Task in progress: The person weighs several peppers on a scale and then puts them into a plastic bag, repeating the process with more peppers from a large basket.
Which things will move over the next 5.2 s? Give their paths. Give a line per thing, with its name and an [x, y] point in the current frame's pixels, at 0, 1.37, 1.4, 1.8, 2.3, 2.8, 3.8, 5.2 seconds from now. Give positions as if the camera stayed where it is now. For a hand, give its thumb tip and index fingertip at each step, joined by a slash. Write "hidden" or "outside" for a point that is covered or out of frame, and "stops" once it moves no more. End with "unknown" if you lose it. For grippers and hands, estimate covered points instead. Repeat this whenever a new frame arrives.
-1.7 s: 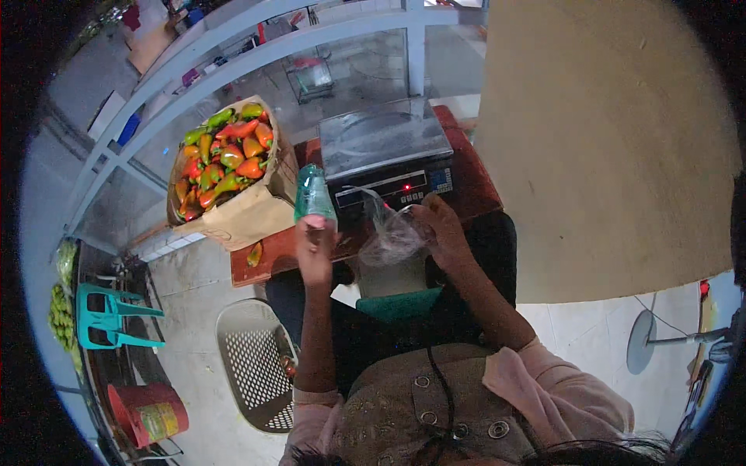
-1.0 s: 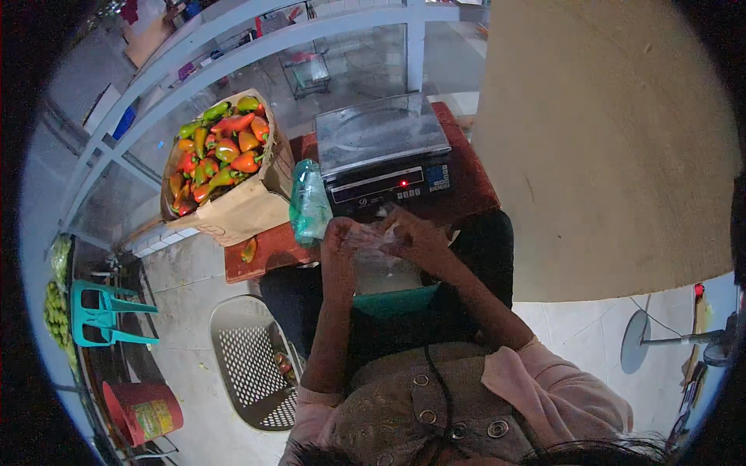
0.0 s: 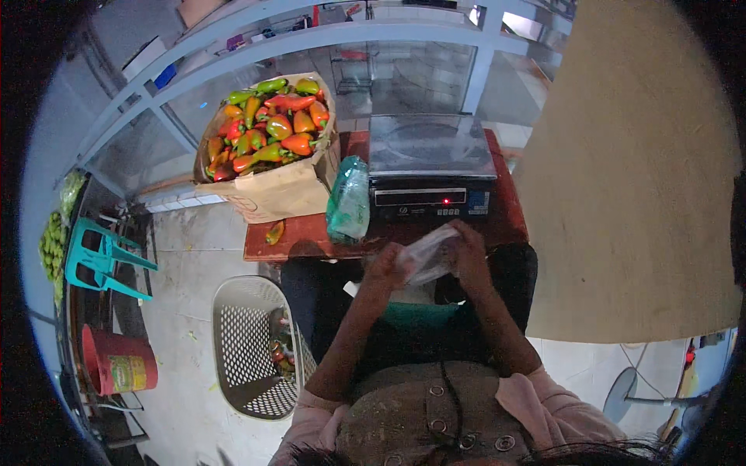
large red-orange pepper: [291, 103] hidden hidden [340, 84] [436, 145] [431, 149] stops
slender light green pepper: [272, 85] [272, 85] [272, 85] [272, 85] [272, 85] [272, 85] [409, 74] [433, 132]
left hand: [407, 259]/[401, 253] [417, 257]/[416, 245] [419, 255]/[419, 244] [414, 255]/[412, 245] [415, 258]/[415, 247] [421, 256]/[421, 246] [414, 255]/[415, 247] [409, 268]/[410, 259]
right hand: [442, 242]/[442, 231] [292, 101]/[297, 92] [295, 96]/[299, 88] [334, 73]/[338, 65] [437, 142]/[449, 132] [292, 83]/[288, 75] [422, 72]/[426, 71] [487, 139]/[485, 138]

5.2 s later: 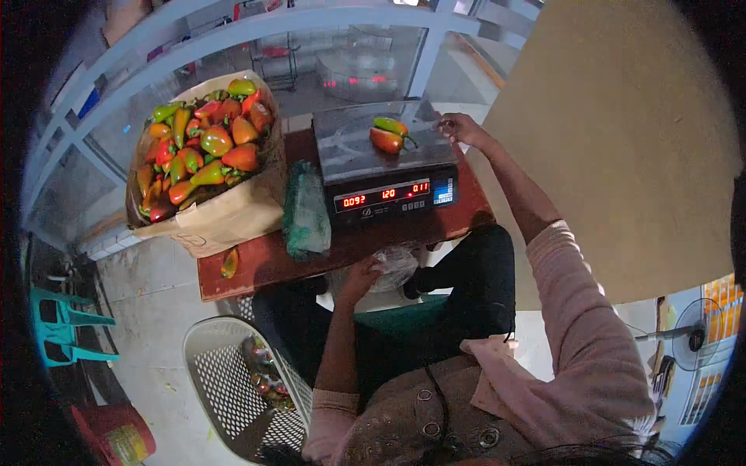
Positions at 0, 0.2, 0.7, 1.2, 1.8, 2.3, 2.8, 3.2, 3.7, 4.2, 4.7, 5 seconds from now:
stubby red pepper: [241, 157] [241, 157] [241, 157] [241, 157] [249, 159] [365, 73] [363, 134] stops
tapered orange pepper: [260, 116] [260, 116] [260, 116] [260, 116] [260, 116] [260, 116] [260, 116] [260, 116] [260, 116] [269, 109] [335, 58] [355, 143]
left hand: [381, 271]/[380, 261] [377, 270]/[376, 261] [388, 269]/[387, 258] [397, 263]/[395, 253] [389, 266]/[387, 256] [391, 267]/[390, 251] [386, 272]/[385, 262] [383, 272]/[381, 263] [390, 271]/[387, 254] [393, 266]/[391, 252] [386, 268]/[387, 252] [383, 273]/[382, 259]
right hand: [441, 125]/[438, 124] [428, 115]/[424, 114] [277, 109]/[277, 102] [235, 158]/[231, 131] [251, 168]/[247, 150] [360, 72]/[362, 68] [358, 141]/[359, 130] [356, 119]/[362, 114] [350, 114]/[353, 111] [254, 104]/[258, 95] [335, 78]/[326, 55] [359, 150]/[345, 134]

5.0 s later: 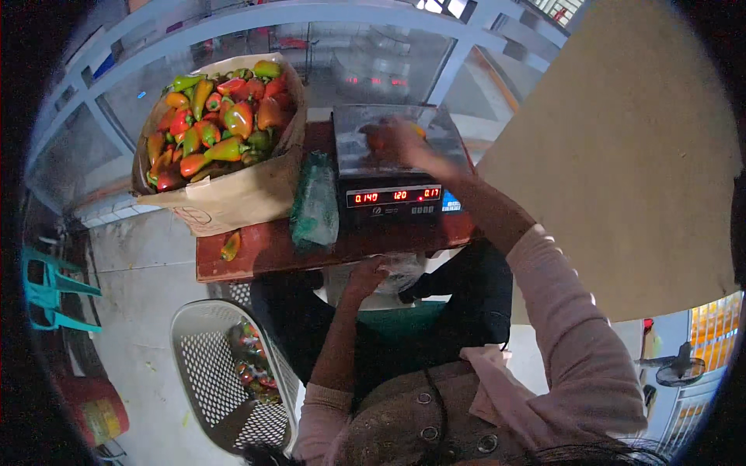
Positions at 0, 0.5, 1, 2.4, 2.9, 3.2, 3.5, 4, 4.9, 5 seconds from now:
clear plastic bag: [400, 271] [387, 282] [392, 280] [356, 291] [382, 281] [404, 277] [414, 275] [421, 270] [437, 266] [428, 269]
tapered orange pepper: [375, 140] hidden hidden [382, 135] [383, 129] [383, 135] [355, 93] [271, 95] hidden hidden
left hand: [386, 272]/[386, 258] [373, 276]/[372, 263] [379, 276]/[378, 267] [356, 291]/[354, 280] [379, 282]/[375, 269] [397, 272]/[394, 258] [403, 271]/[402, 257] [409, 267]/[409, 257] [423, 265]/[423, 255] [419, 266]/[418, 257]
right hand: [378, 147]/[366, 130] [362, 143]/[358, 132] [367, 136]/[369, 115] [440, 230]/[436, 225] [384, 145]/[380, 129] [384, 140]/[386, 126] [356, 103]/[360, 84] [266, 81]/[264, 70] [212, 73]/[201, 62] [189, 105]/[177, 94]

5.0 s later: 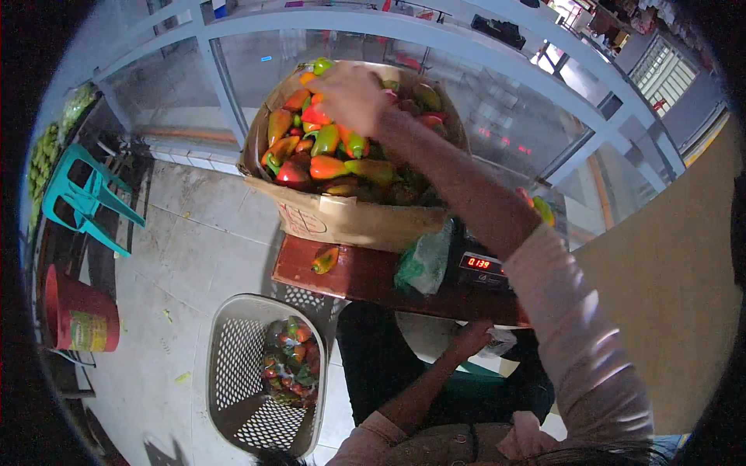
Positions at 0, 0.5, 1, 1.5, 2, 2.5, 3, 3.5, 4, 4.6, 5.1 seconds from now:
clear plastic bag: [500, 340] [495, 339] [503, 338] [502, 337] [481, 339] [457, 340] [450, 336] [458, 339] [468, 346] [495, 340] [494, 342]
bright red pepper: [316, 114] [398, 63] [411, 82] [423, 102] [423, 102] [423, 102] [423, 102] [423, 102] [423, 102] hidden hidden
long yellow-green pepper: [364, 89] [364, 89] [362, 91] [433, 50] [548, 189] [555, 217] [568, 230] [568, 230] [573, 209] [407, 102] [406, 103]
left hand: [493, 335]/[495, 325] [489, 332]/[493, 322] [493, 331]/[496, 321] [492, 329]/[495, 320] [475, 331]/[479, 317] [451, 329]/[455, 317] [443, 331]/[443, 320] [454, 331]/[452, 321] [466, 338]/[466, 331] [491, 338]/[493, 322] [491, 338]/[495, 323]
right hand: [342, 91]/[332, 72] [389, 79]/[389, 58] [372, 91]/[355, 74] [427, 53]/[441, 50] [534, 177]/[539, 177] [546, 210]/[553, 212] [558, 215]/[561, 208] [560, 215]/[566, 209] [565, 196]/[567, 198] [428, 112]/[423, 90] [421, 192]/[402, 168]

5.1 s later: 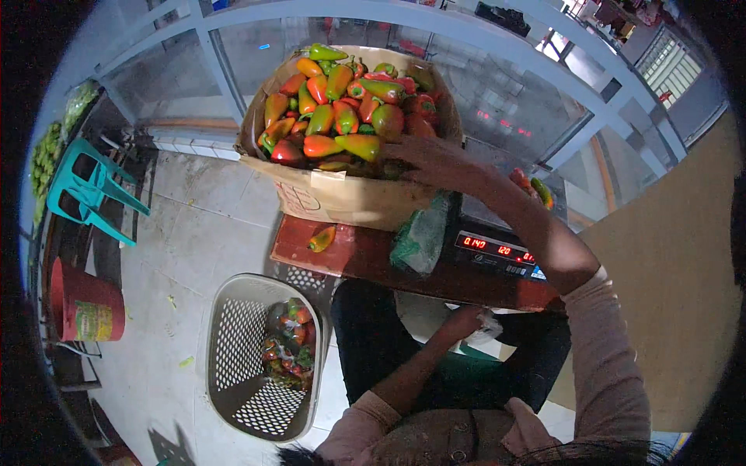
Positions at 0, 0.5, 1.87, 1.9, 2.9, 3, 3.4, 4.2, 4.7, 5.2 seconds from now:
clear plastic bag: [486, 326] [488, 324] [453, 326] [455, 326] [455, 329] [452, 328] [449, 333] [449, 334] [464, 334] [463, 336]
stubby red pepper: [520, 179] [520, 179] [520, 179] [520, 179] [520, 179] [520, 179] [520, 179] [520, 179] [520, 179] [490, 128]
small dark green pepper: hidden [405, 126] [503, 195] stops
left hand: [483, 322]/[487, 307] [480, 323]/[483, 308] [442, 324]/[441, 315] [444, 326]/[442, 317] [447, 322]/[446, 320] [445, 322]/[444, 320] [442, 327]/[442, 323] [441, 327]/[441, 320] [454, 330]/[453, 321] [457, 330]/[457, 323]
right hand: [402, 174]/[382, 150] [421, 126]/[415, 117] unknown

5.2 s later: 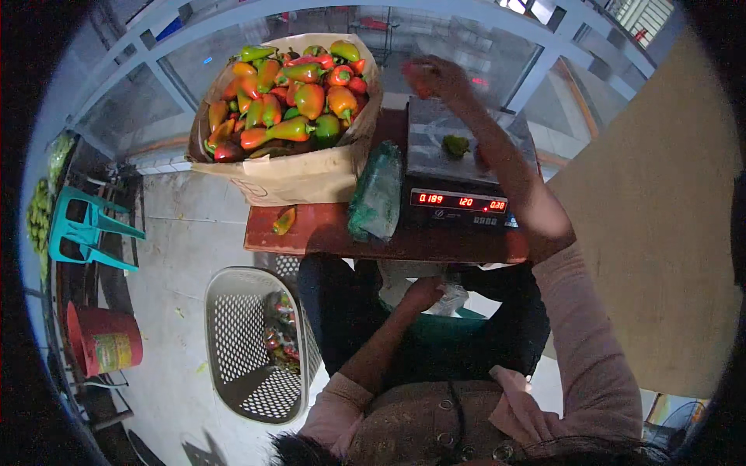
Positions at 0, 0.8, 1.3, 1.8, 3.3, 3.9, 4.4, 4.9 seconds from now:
clear plastic bag: [450, 297] [457, 291] [453, 295] [448, 297] [449, 283] [450, 241] [464, 253] [478, 259]
large red-orange pepper: [485, 156] [485, 156] [485, 156] [485, 156] [520, 156] [479, 287] [507, 261] [476, 258]
slender light green pepper: [501, 138] [501, 138] [501, 138] hidden hidden hidden [492, 238] hidden
stubby red pepper: [418, 79] [318, 138] stops
olive-green pepper with orange tint: [291, 129] [290, 122] [476, 98] [477, 129] stops
left hand: [442, 292]/[443, 285] [450, 285]/[448, 274] [448, 287]/[448, 275] [438, 292]/[438, 282] [439, 275]/[436, 268] [448, 262]/[446, 249] [481, 304]/[467, 267] [482, 304]/[476, 295]
right hand: [416, 76]/[412, 69] [300, 130]/[308, 108] [469, 99]/[481, 93] [477, 108]/[476, 108] [505, 176]/[516, 148] [477, 318]/[473, 268] [512, 276]/[487, 236] [460, 275]/[463, 246]

